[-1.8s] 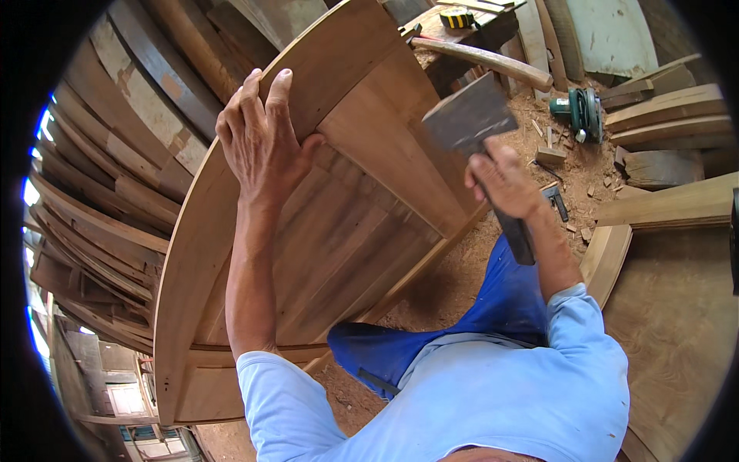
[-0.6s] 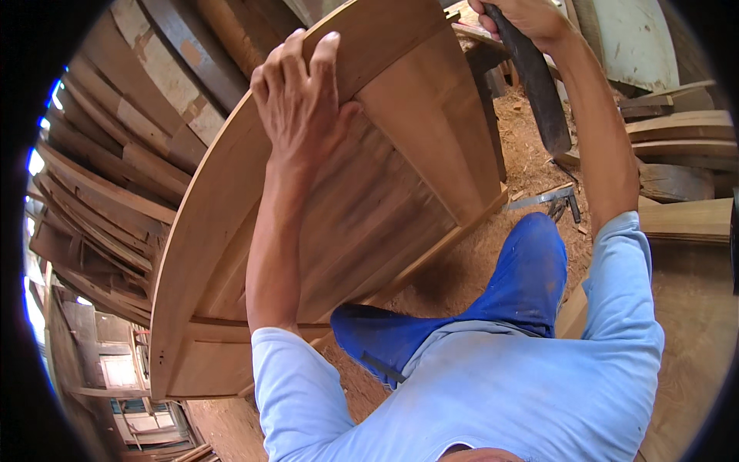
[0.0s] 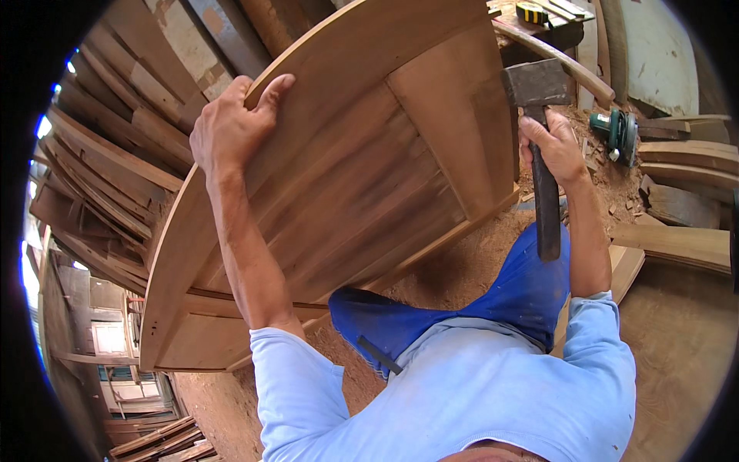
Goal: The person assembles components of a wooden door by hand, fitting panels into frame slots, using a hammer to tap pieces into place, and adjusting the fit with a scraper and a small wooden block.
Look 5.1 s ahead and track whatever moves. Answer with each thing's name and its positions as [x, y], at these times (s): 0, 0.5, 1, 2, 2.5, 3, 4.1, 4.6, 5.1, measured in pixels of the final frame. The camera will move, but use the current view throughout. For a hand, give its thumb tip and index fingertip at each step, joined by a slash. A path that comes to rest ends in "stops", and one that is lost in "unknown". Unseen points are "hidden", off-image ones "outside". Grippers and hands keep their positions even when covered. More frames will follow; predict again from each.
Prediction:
wooden panel door: [323, 196] [347, 186] [342, 174] [337, 166] [330, 175] [315, 195] [291, 220] [270, 252] [257, 269]
large dark mallet: [540, 133] [569, 208] [534, 205] [536, 199] [549, 192] hidden hidden outside outside
left hand: [293, 77]/[251, 96] [217, 130]/[201, 151] [217, 146]/[203, 168] [221, 135]/[202, 162] [252, 147]/[215, 147] [262, 147]/[219, 143] [260, 138]/[213, 132] [167, 297]/[155, 309] [215, 293]/[187, 313]
right hand: [516, 119]/[525, 135] [552, 189]/[555, 194] [520, 202]/[522, 198] [527, 196]/[527, 191] [538, 197]/[537, 184] outside outside outside unknown

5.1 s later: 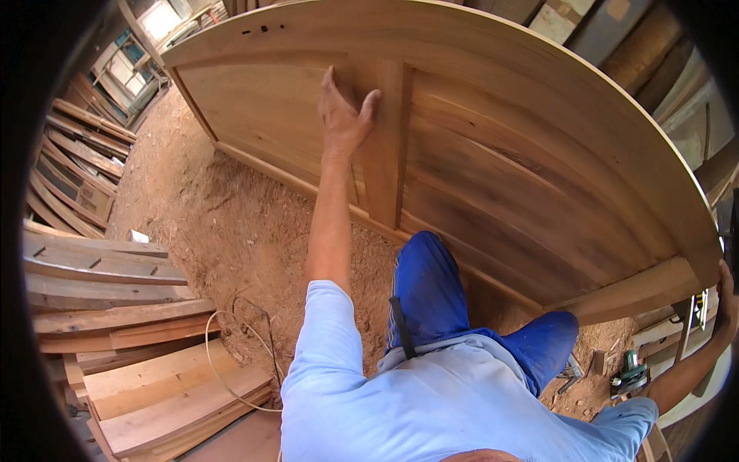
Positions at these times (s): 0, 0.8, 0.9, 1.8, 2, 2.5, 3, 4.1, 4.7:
wooden panel door: [468, 152] [410, 132] [408, 135] [394, 120] [389, 116] [396, 116] [392, 117] [394, 126] [389, 123]
large dark mallet: [715, 242] [710, 281] [693, 271] [431, 148] [431, 148] [437, 153] [431, 147] [558, 67] outside
left hand: [380, 95]/[329, 64] [343, 23]/outside [345, 28]/outside [338, 6]/outside [339, 6]/outside [340, 6]/outside [337, 7]/outside [362, 50]/outside [355, 48]/outside

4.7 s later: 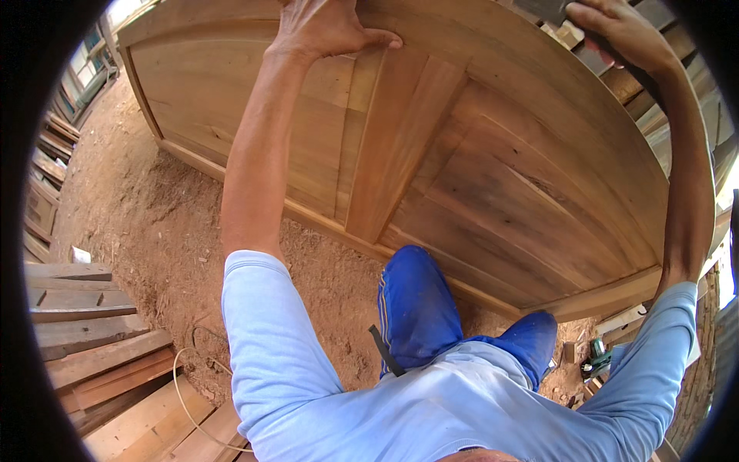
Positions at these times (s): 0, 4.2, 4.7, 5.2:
wooden panel door: [416, 133] hidden hidden [418, 175]
large dark mallet: [577, 23] [374, 284] [410, 296] [494, 338]
right hand: outside/[594, 26] [380, 255]/[374, 261] [390, 272]/[389, 283] [478, 317]/[470, 324]

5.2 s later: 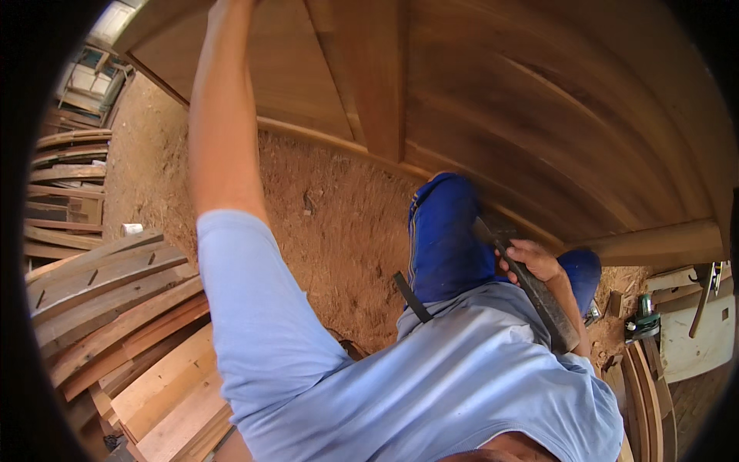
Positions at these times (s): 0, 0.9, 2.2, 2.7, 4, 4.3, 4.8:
wooden panel door: [410, 81] [459, 51] [634, 150] [631, 148] [615, 165] [614, 169] [637, 166]
large dark mallet: [522, 275] [501, 259] [521, 262] stops
small wooden-handled hammer: [701, 306] [701, 306] [703, 263] hidden hidden [641, 321] [592, 306]
right hand: [507, 248]/[500, 255] [495, 249]/[501, 248] [693, 289]/[699, 282] unknown

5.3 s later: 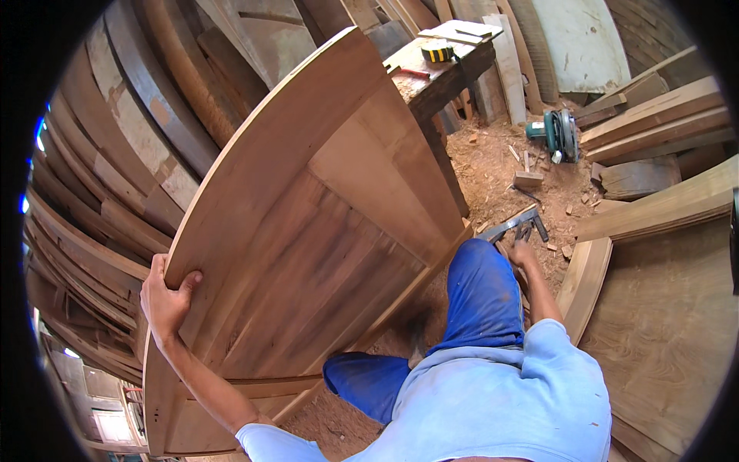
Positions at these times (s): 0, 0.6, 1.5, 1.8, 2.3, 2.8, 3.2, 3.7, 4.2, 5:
wooden panel door: [289, 277] [298, 270] [295, 258] [301, 258] [297, 258] [303, 256] [303, 257] [291, 300] [295, 276] [297, 300]
yellow and black tape measure: [436, 51] [436, 51] [436, 51] [436, 51] [436, 51] [465, 29] [434, 43] [442, 40] stops
red-handled pliers: [409, 73] [409, 73] [409, 73] [409, 73] [409, 73] [409, 73] [409, 73] [395, 63] [380, 76] [401, 74]
left hand: [198, 271]/[174, 261] [198, 270]/[174, 259] [204, 275]/[176, 262] [205, 279]/[177, 266] [204, 283]/[177, 271] [204, 285]/[176, 278] [195, 285]/[176, 278] [178, 334]/[172, 303] [190, 329]/[175, 305] [206, 318]/[185, 297]
right hand: [508, 248]/[513, 250] [424, 72]/[430, 65] [430, 71]/[433, 68] [429, 73]/[432, 70] [434, 56]/[439, 31] [456, 34]/[460, 13] [436, 48]/[428, 31] [410, 104]/[396, 95] [390, 91]/[387, 87] [357, 102]/[355, 99]

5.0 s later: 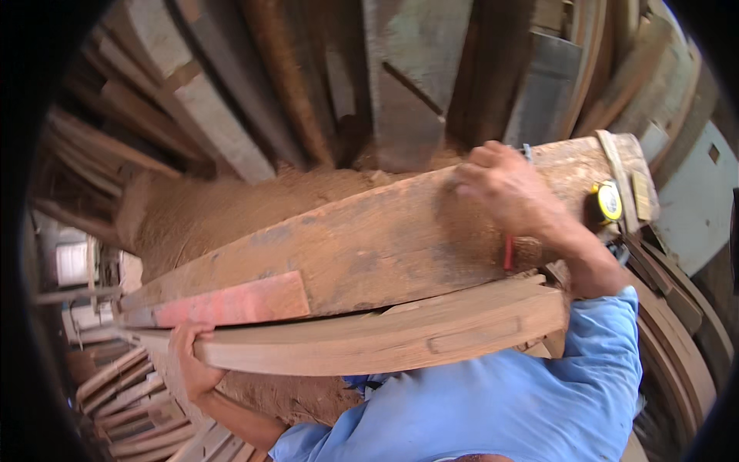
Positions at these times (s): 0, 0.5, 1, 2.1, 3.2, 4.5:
wooden panel door: [312, 346] [322, 353] [322, 301] [320, 376] [322, 335] [353, 375]
left hand: [228, 354]/[206, 333] [225, 353]/[206, 332] [219, 348]/[201, 321] [410, 366]/[409, 366] [212, 272]/[211, 243] [262, 371]/[253, 355]
right hand: [466, 191]/[465, 177] [472, 211]/[468, 188] [532, 151]/[535, 147] [414, 351]/[421, 348] [507, 307]/[508, 300] [512, 302]/[527, 286]

